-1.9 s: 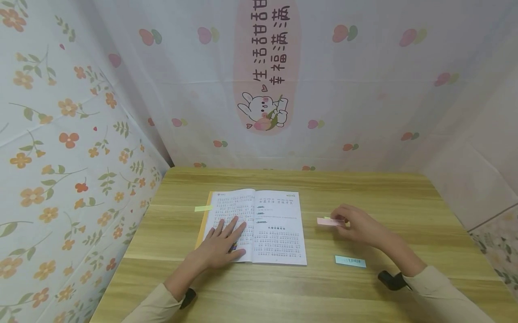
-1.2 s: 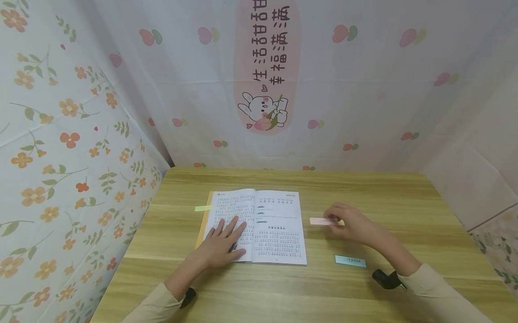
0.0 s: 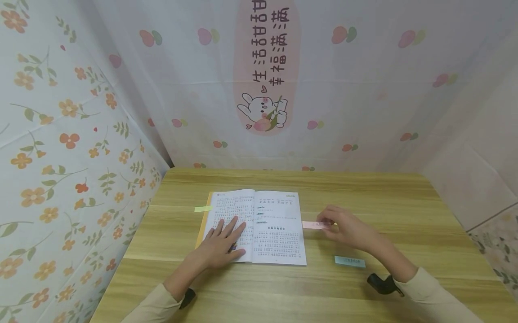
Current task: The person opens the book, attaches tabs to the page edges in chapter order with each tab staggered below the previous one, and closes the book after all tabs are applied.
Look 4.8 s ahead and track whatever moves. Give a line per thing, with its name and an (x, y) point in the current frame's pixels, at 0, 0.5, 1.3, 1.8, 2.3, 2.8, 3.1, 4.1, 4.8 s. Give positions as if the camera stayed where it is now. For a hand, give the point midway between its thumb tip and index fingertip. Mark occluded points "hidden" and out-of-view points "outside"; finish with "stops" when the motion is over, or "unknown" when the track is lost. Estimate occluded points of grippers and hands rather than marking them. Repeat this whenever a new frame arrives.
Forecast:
pink sticky tab pad: (316, 225) (314, 227) (312, 231) (308, 232) (304, 235) (295, 240) (291, 244) (286, 247) (284, 248)
right hand: (323, 229) (322, 231) (319, 236) (315, 238) (312, 239) (303, 245) (299, 248) (295, 251) (294, 252)

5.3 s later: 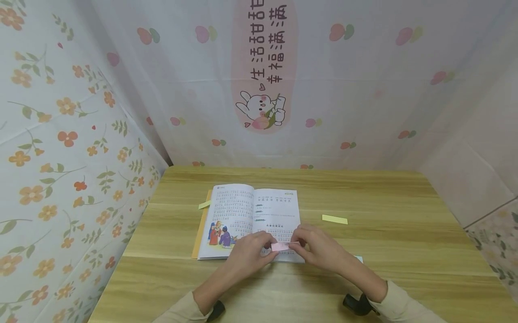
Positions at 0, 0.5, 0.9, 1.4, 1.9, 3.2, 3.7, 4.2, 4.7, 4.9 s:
pink sticky tab pad: (282, 247) (282, 247) (282, 247) (283, 248) (280, 246) (289, 237) (307, 234) (323, 230) (332, 234) (332, 236)
single pink sticky tab: hidden hidden (284, 245) (287, 244) (295, 234) (314, 223) (331, 213) (340, 208) stops
left hand: (279, 251) (279, 251) (279, 252) (279, 253) (277, 250) (285, 241) (304, 237) (321, 233) (329, 237) (329, 237)
right hand: (294, 249) (293, 247) (293, 248) (293, 250) (304, 237) (325, 226) (342, 216) (351, 211) stops

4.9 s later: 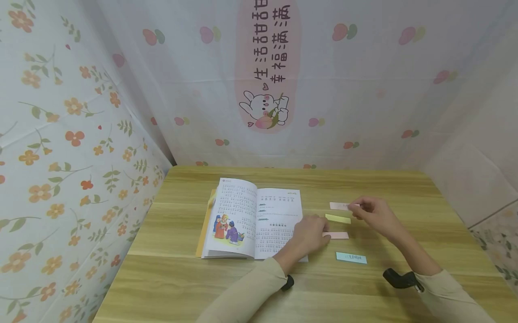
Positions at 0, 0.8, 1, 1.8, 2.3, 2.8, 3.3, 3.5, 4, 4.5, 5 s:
single pink sticky tab: (342, 206) (336, 207) (331, 208) (322, 212) (313, 213) stops
left hand: (332, 236) (326, 220) (323, 214) (313, 212) (305, 212) (300, 212) (301, 214) stops
right hand: (352, 209) (346, 209) (341, 210) (329, 214) (322, 216) (319, 216) (319, 217) stops

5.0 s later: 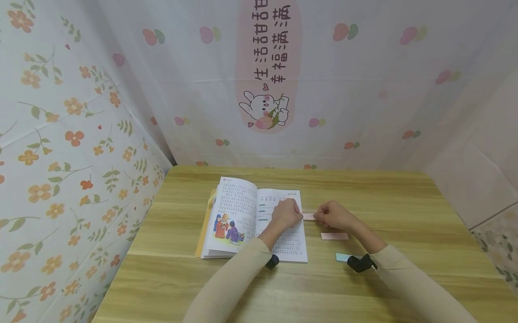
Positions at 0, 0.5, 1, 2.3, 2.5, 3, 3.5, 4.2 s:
left hand: (302, 217) (302, 218) (302, 218) (285, 232) (278, 239) (270, 242) (270, 242) (271, 248)
right hand: (320, 220) (319, 220) (320, 221) (307, 222) (305, 224) (305, 225) (306, 225) (306, 221)

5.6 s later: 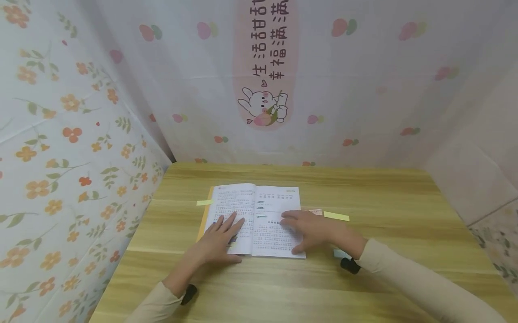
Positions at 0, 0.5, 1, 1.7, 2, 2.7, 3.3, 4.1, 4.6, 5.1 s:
single pink sticky tab: (312, 212) (312, 212) (312, 212) (312, 212) (310, 211) (310, 211) (308, 205) hidden hidden (247, 180)
right hand: (289, 239) (288, 246) (291, 248) (294, 245) (297, 242) (300, 242) (296, 235) (278, 219) (265, 213) (254, 211)

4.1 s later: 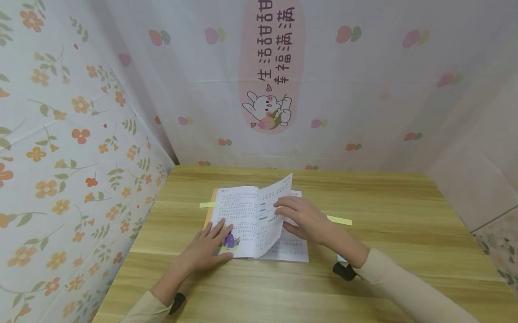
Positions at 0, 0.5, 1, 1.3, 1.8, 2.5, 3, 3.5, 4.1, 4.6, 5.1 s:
single pink sticky tab: hidden hidden (251, 182) (247, 181) (243, 183) (227, 186) (211, 203) (205, 215) stops
right hand: (282, 221) (269, 215) (258, 214) (257, 213) (255, 212) (250, 217) (244, 223) (240, 230) (240, 233) unknown

